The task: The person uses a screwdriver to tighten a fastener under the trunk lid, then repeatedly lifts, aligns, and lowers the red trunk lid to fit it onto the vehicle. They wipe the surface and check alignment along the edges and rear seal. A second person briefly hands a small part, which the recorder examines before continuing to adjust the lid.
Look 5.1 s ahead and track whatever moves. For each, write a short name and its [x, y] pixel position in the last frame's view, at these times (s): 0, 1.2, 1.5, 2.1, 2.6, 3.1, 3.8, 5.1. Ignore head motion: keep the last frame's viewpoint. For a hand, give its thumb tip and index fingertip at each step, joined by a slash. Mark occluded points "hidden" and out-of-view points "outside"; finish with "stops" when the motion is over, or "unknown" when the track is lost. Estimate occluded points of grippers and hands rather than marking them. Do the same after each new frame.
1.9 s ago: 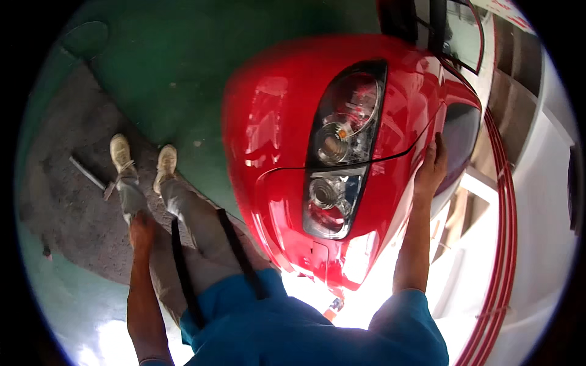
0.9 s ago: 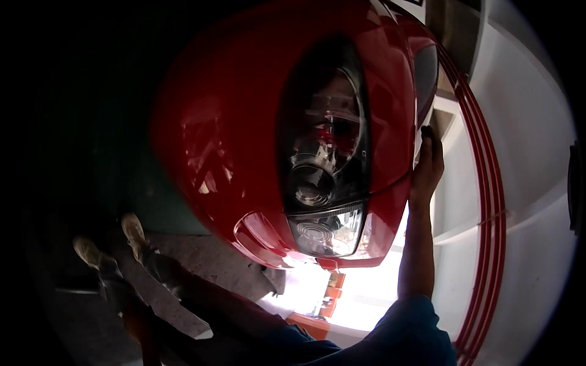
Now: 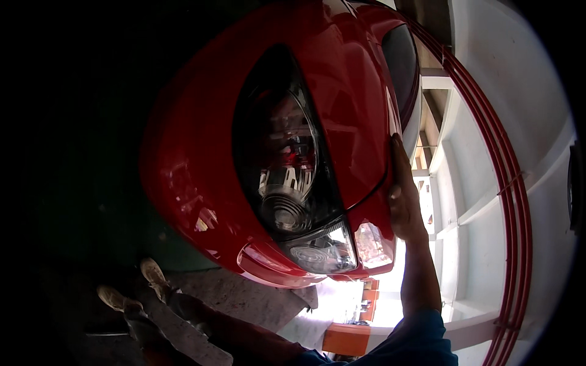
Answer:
left hand: [157, 340]/[151, 342] [111, 301]/[110, 289] [418, 127]/[409, 102] [411, 199]/[413, 192] [417, 193]/[423, 210] [409, 198]/[414, 216] [422, 208]/[409, 228] [253, 0]/[265, 33]
right hand: [398, 186]/[398, 139] [404, 209]/[410, 194] [427, 212]/[432, 204] [419, 246]/[418, 249] [97, 219]/[94, 215] [56, 86]/[52, 92] [98, 23]/[90, 28] [107, 17]/[95, 20]

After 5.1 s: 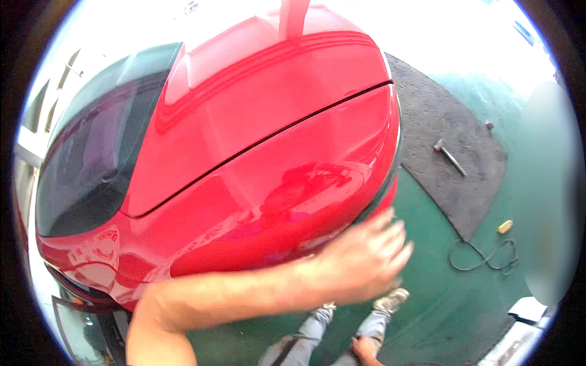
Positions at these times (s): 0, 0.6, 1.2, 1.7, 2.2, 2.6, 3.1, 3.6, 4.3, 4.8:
left hand: [390, 278]/[404, 245] [329, 342]/[333, 324] [368, 52]/[341, 31] [374, 57]/[351, 32] [370, 53]/[349, 32] [355, 39]/[345, 31] [362, 54]/[335, 37] [339, 52]/[304, 43] [333, 55]/[304, 45] [338, 54]/[309, 43]
right hand: [352, 339]/[359, 341] [378, 317]/[379, 316] [425, 340]/[423, 342] [440, 258]/[436, 258] [447, 240]/[446, 241] [457, 201]/[455, 202] [480, 202]/[477, 205] [469, 161]/[466, 164] [464, 153]/[464, 160] [430, 141]/[421, 137]

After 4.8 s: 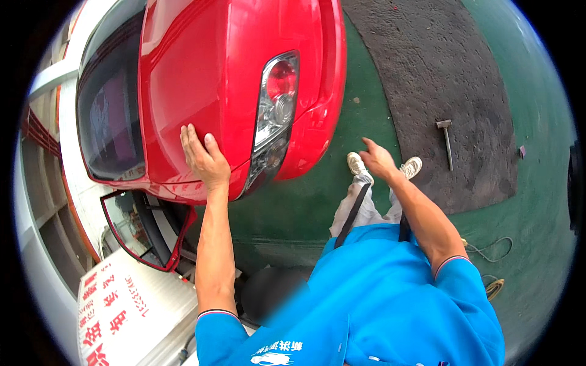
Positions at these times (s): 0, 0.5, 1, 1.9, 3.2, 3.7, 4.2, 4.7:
left hand: [208, 135]/[191, 124] [211, 133]/[191, 125] [212, 131]/[191, 124] [209, 134]/[192, 124] [197, 148]/[182, 144] [199, 184]/[199, 196] [190, 3]/[172, 20] outside
right hand: [362, 152]/[365, 138] [295, 147]/[305, 121] [372, 175]/[377, 174] [310, 153]/[318, 129] [412, 129]/[410, 125] [456, 33]/[456, 35] outside outside

